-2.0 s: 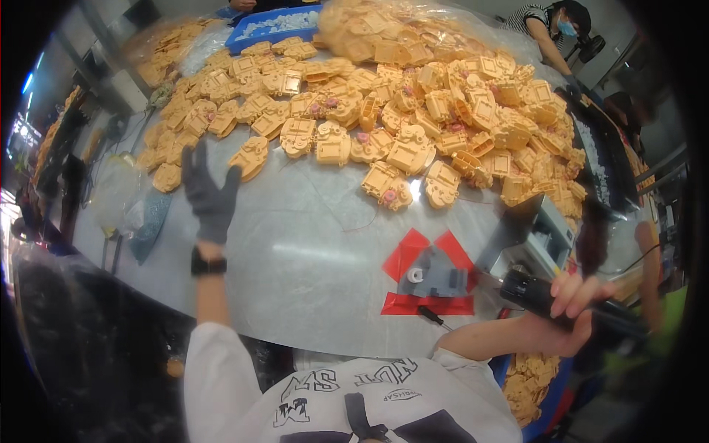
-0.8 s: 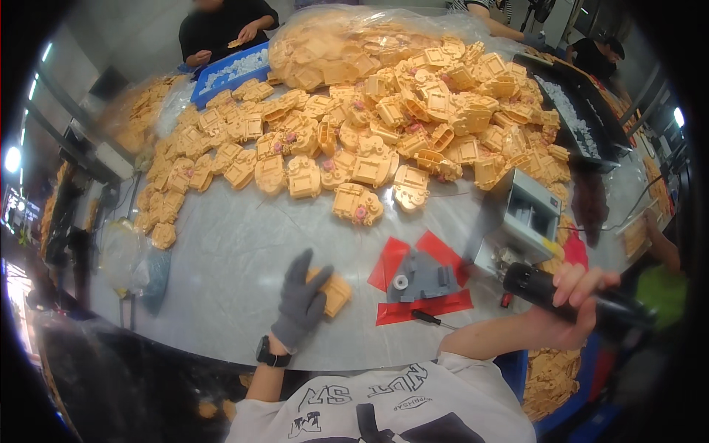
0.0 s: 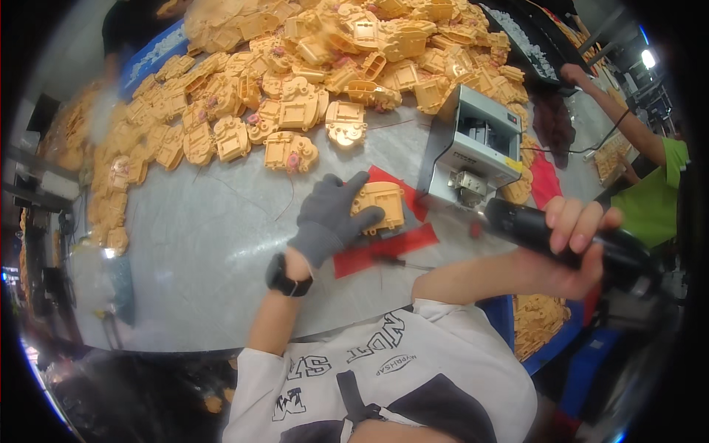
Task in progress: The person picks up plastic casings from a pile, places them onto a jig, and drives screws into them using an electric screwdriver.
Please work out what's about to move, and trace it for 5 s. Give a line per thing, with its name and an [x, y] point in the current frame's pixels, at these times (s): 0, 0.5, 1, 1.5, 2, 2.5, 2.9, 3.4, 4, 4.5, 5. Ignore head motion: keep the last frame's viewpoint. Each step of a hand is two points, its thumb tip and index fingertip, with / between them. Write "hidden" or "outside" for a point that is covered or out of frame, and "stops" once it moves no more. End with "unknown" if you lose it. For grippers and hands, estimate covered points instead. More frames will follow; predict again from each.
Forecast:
orange plastic casing: [378, 207] [376, 221] [393, 216] [402, 211] [397, 211] [404, 212] [401, 211] [399, 214] [396, 218] [399, 222] [398, 226]
black electric screwdriver: [571, 243] [509, 291] [461, 370] [441, 380] [487, 336] [542, 296] [567, 227] [553, 244] [547, 236] [551, 239] [549, 243]
left hand: [376, 214]/[360, 176] [368, 217]/[360, 193] [388, 213]/[379, 173] [411, 217]/[396, 179] [407, 223]/[387, 185] [409, 225]/[396, 185] [393, 230]/[395, 192] [394, 228]/[394, 192] [396, 238]/[393, 191] [394, 246]/[400, 197] [396, 249]/[400, 202]
right hand: [597, 258]/[616, 212] [506, 352]/[561, 324] [506, 426]/[506, 424] outside/[474, 441] [484, 390]/[519, 375] [532, 336]/[576, 296] [564, 215]/[575, 186] [547, 229]/[558, 207] [537, 228]/[547, 204] [547, 227]/[556, 207] [545, 232]/[557, 210]

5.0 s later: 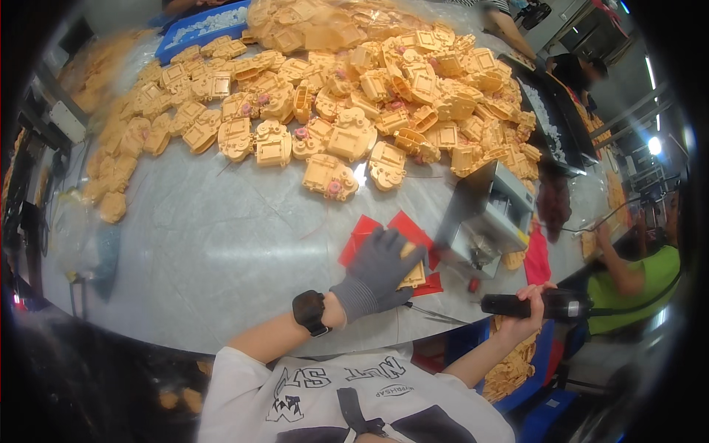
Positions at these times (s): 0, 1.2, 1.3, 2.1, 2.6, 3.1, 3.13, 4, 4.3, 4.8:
black electric screwdriver: [537, 305] [539, 305] [545, 296] [549, 273] [551, 285] [549, 289] [549, 290] [546, 296] [556, 295] [534, 276]
left hand: [409, 290]/[424, 249] [412, 287]/[425, 233] [411, 290]/[425, 238] [392, 274]/[417, 238] [399, 267]/[416, 238] [400, 251]/[421, 232] [401, 251]/[421, 229] [394, 280]/[424, 235] [417, 284]/[423, 229] [392, 280]/[389, 241]
right hand: [536, 295]/[548, 279] [540, 295]/[551, 281] [545, 286]/[555, 272] [543, 258]/[557, 243] [546, 271]/[560, 255] unknown

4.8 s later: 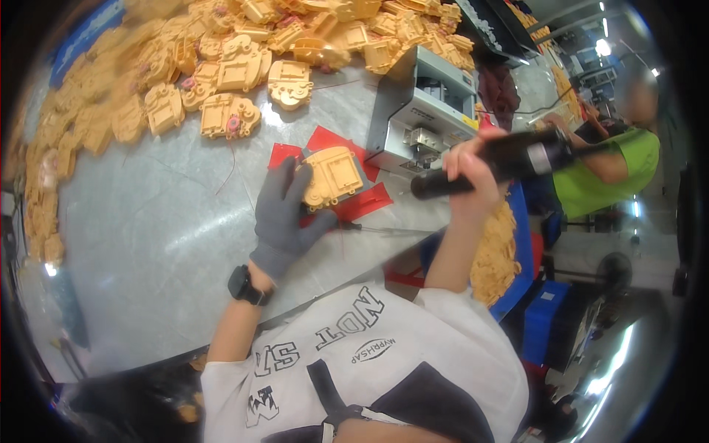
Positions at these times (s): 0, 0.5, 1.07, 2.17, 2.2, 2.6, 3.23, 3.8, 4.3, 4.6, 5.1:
orange plastic casing: [331, 177] [328, 177] [328, 177] [326, 177] [326, 177] [332, 178] [329, 178] [324, 174] [310, 182] [330, 175] [327, 175]
black electric screwdriver: [495, 162] [448, 152] [436, 149] [421, 150] [421, 151] [525, 160] [440, 185] [388, 153] [376, 153] [479, 165] [442, 109]
right hand: [469, 157]/[485, 130] [400, 153]/[418, 117] [383, 152]/[405, 117] [366, 160]/[390, 126] [367, 160]/[390, 126] [517, 143]/[532, 122] [404, 182]/[437, 138] [317, 177]/[335, 146] [315, 175]/[332, 154] [456, 154]/[467, 126] [422, 104]/[425, 80]

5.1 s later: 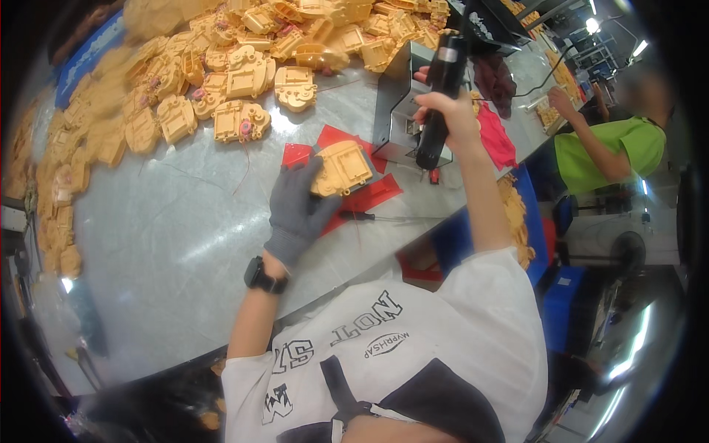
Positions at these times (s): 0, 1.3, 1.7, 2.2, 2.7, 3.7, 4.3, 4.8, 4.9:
orange plastic casing: [340, 168] [337, 168] [337, 167] [320, 172] [320, 172] [335, 166] [332, 159] stops
black electric screwdriver: [441, 100] [402, 147] [395, 147] [368, 133] [432, 123] [511, 118] [506, 113] [439, 171] [442, 182]
left hand: [334, 197]/[317, 162] [339, 204]/[322, 159] [339, 205]/[324, 158] [328, 203]/[292, 150] [437, 170]/[355, 19] [304, 166]/[294, 149] [323, 177]/[305, 151] [319, 166]/[302, 142] [319, 164]/[302, 139]
right hand: [422, 96]/[422, 75] [351, 168]/[359, 124] [338, 167]/[351, 127] [317, 169]/[321, 133] [362, 135]/[348, 123] [486, 100]/[504, 87] [483, 96]/[506, 75] [428, 178]/[431, 135] [430, 184]/[433, 145]

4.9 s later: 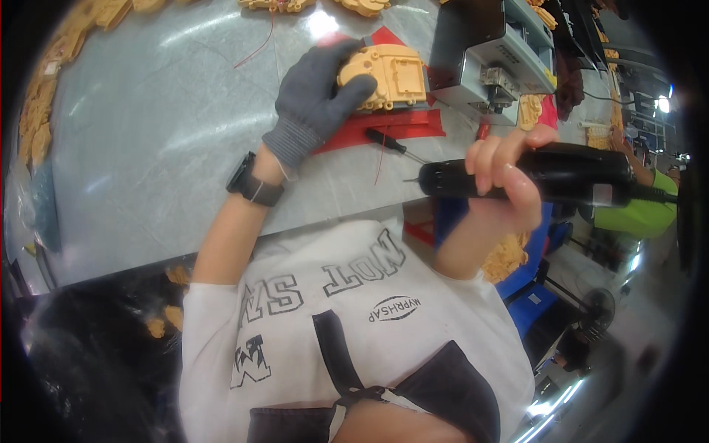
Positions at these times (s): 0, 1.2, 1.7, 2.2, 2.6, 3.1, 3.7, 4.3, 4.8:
orange plastic casing: [383, 78] [381, 61] stops
black electric screwdriver: [530, 177] [489, 223] [493, 215] [496, 196] [517, 202] [507, 174] [496, 178] [501, 200] [502, 200]
left hand: [365, 83]/[352, 46] [293, 249]/[294, 240] [322, 204]/[325, 192] [324, 187]/[321, 177] [279, 216]/[286, 208] [279, 256]/[276, 241] [285, 233]/[298, 216] [323, 198]/[319, 199] [288, 221]/[282, 216]
right hand: [514, 172]/[538, 127] [470, 218]/[490, 180] [471, 208]/[489, 173] [469, 185]/[487, 154] [501, 194]/[519, 164] [502, 169]/[517, 131] [500, 173]/[509, 131] [507, 196]/[522, 154] [507, 195]/[522, 155]

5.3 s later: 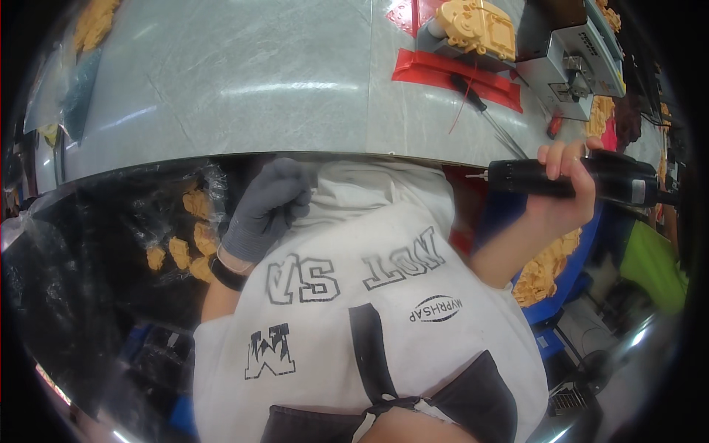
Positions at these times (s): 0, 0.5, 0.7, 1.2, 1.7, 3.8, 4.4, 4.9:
left hand: [290, 185]/[295, 175] [348, 182]/[348, 173] [350, 174]/[341, 169] [349, 182]/[342, 174] [344, 176]/[340, 166] [347, 172]/[354, 167] [312, 175]/[322, 163] [329, 171]/[331, 165]

